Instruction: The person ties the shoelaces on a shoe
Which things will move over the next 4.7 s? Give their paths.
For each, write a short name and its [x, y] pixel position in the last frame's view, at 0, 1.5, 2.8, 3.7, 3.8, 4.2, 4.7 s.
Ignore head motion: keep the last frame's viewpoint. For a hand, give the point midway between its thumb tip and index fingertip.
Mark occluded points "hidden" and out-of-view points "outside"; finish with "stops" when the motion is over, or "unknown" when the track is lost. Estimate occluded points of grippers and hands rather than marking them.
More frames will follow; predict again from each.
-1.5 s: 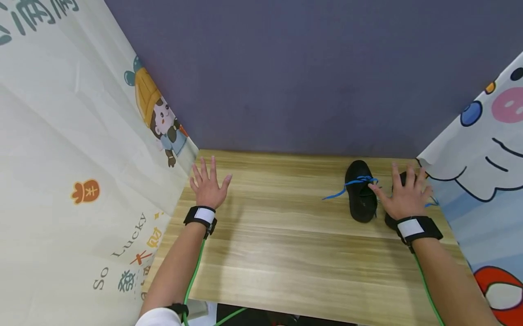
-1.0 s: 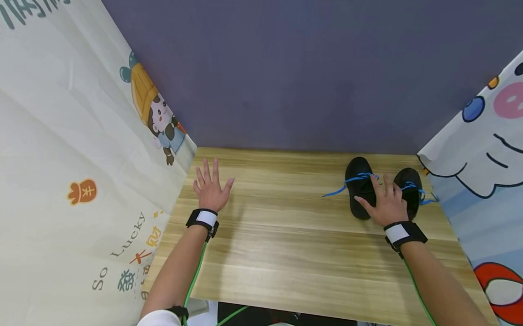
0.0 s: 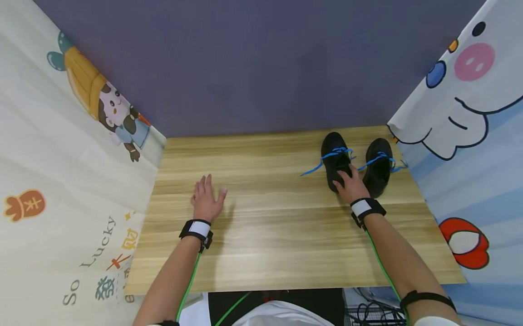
black leather shoe: hidden [298, 181] [287, 194] [272, 208] stops
blue shoelace: hidden [298, 173] [287, 184] [268, 198] stops

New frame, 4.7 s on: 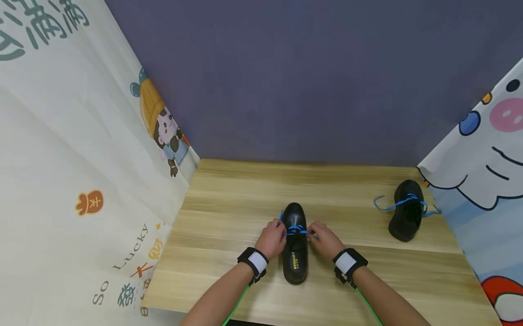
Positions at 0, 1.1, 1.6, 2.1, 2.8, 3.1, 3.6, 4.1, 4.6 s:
left hand: [287, 238] [281, 232] [280, 232] [283, 235] [278, 232] [280, 230] [282, 225] [280, 210] [289, 213]
right hand: [311, 238] [320, 236] [321, 236] [321, 236] [324, 232] [325, 227] [325, 218] [324, 208] [308, 212]

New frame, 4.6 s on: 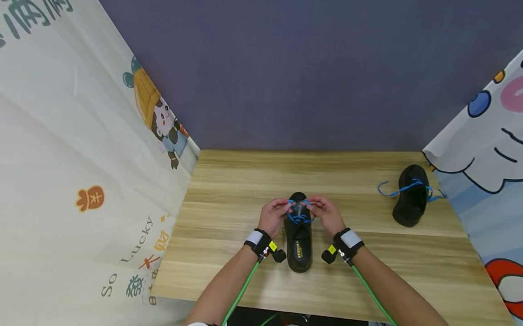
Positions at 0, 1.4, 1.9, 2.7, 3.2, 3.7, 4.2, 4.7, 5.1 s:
right hand: [311, 204] [307, 200] [311, 194] [307, 201] [307, 199] [304, 205] [303, 215] [300, 224] [306, 223]

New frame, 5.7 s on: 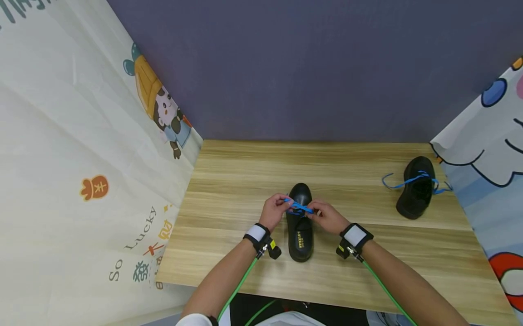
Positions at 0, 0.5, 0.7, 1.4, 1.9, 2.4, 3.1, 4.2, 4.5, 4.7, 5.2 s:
left hand: [295, 202] [296, 201] [295, 202] [283, 205] [276, 208] [269, 212] [264, 214] [263, 215] [270, 216] [271, 214] [291, 216]
right hand: [310, 216] [307, 216] [309, 215] [329, 212] [346, 212] [359, 214] [368, 217] [364, 218] [355, 219] [349, 217] [318, 223]

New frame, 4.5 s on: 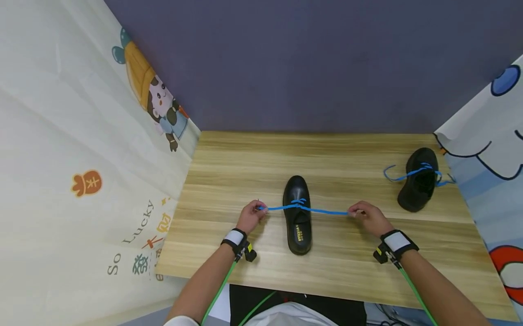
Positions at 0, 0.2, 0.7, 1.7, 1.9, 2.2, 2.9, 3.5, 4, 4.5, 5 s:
left hand: [269, 210] [270, 208] [290, 210] [275, 211] [274, 212] [274, 213] [280, 214] [280, 210] [286, 204] stops
right hand: [355, 214] [349, 211] [318, 217] [333, 212] [335, 213] [334, 213] [327, 217] [328, 220] [321, 210] [304, 200] [300, 198]

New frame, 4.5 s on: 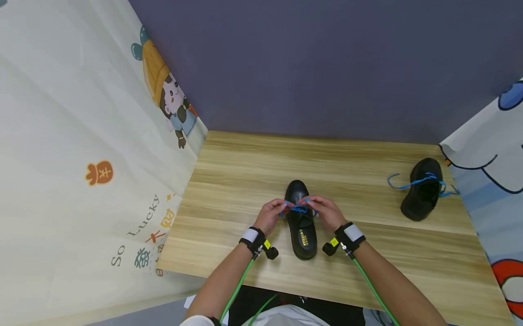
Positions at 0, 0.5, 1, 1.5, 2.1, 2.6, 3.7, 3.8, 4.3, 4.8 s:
left hand: [291, 206] [293, 204] [295, 203] [298, 202] [300, 202] stops

